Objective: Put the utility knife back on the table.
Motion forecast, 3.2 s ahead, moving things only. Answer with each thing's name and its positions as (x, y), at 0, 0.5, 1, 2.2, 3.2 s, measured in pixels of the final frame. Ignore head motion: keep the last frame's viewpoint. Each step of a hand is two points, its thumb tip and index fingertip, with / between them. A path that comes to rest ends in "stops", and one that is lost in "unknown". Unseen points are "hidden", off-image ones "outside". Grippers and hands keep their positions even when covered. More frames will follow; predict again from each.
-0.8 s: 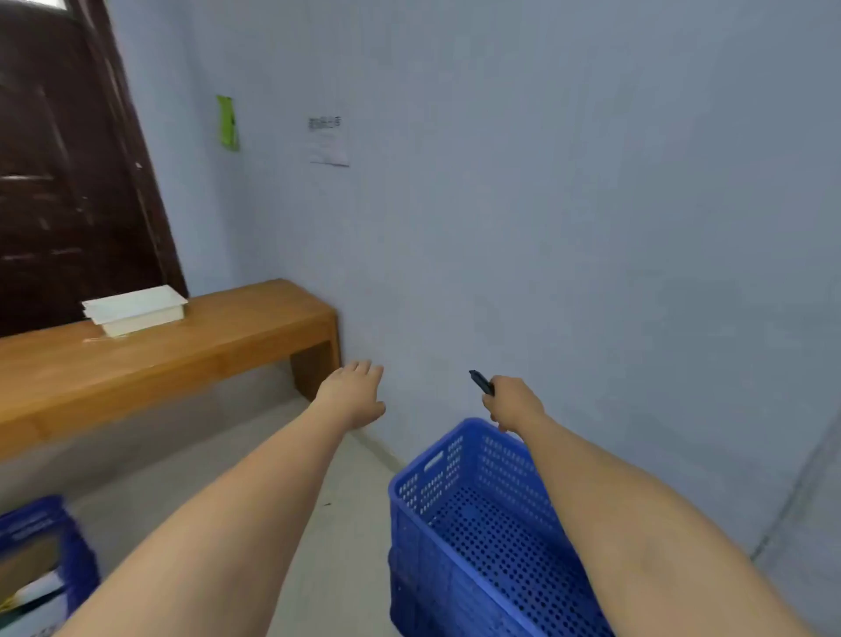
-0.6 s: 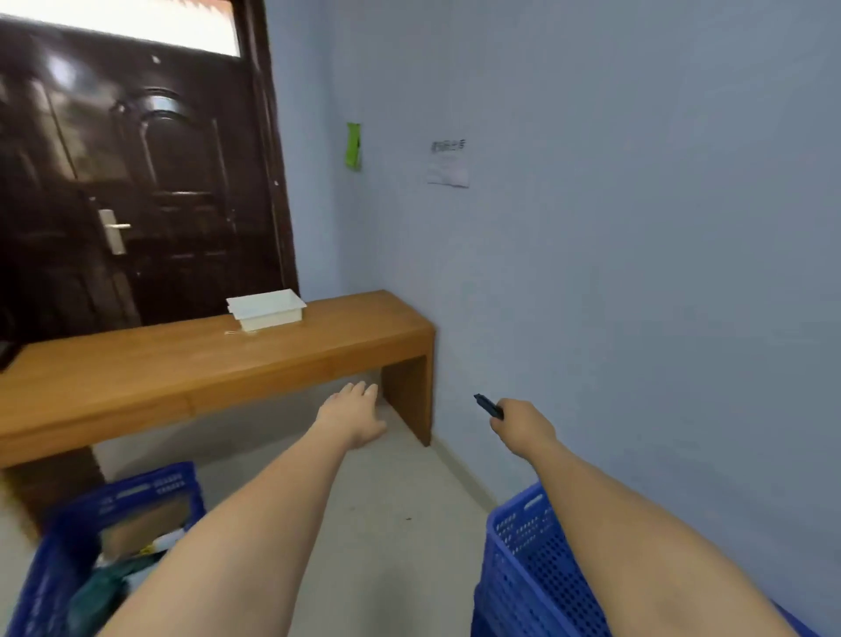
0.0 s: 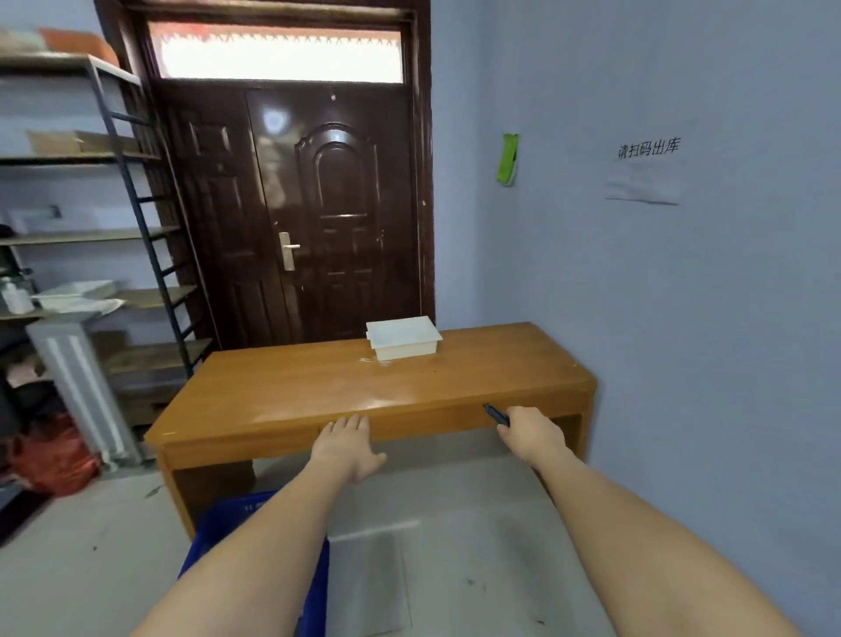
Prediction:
dark utility knife: (498, 416) (465, 349) (458, 305) (456, 364) (522, 359)
left hand: (386, 447)/(364, 410) (400, 364)/(382, 341) (403, 315)/(389, 301) (421, 353)/(409, 347) (473, 346)/(460, 339)
right hand: (502, 424)/(507, 432) (469, 352)/(474, 360) (462, 307)/(465, 314) (463, 363)/(462, 371) (529, 360)/(527, 366)

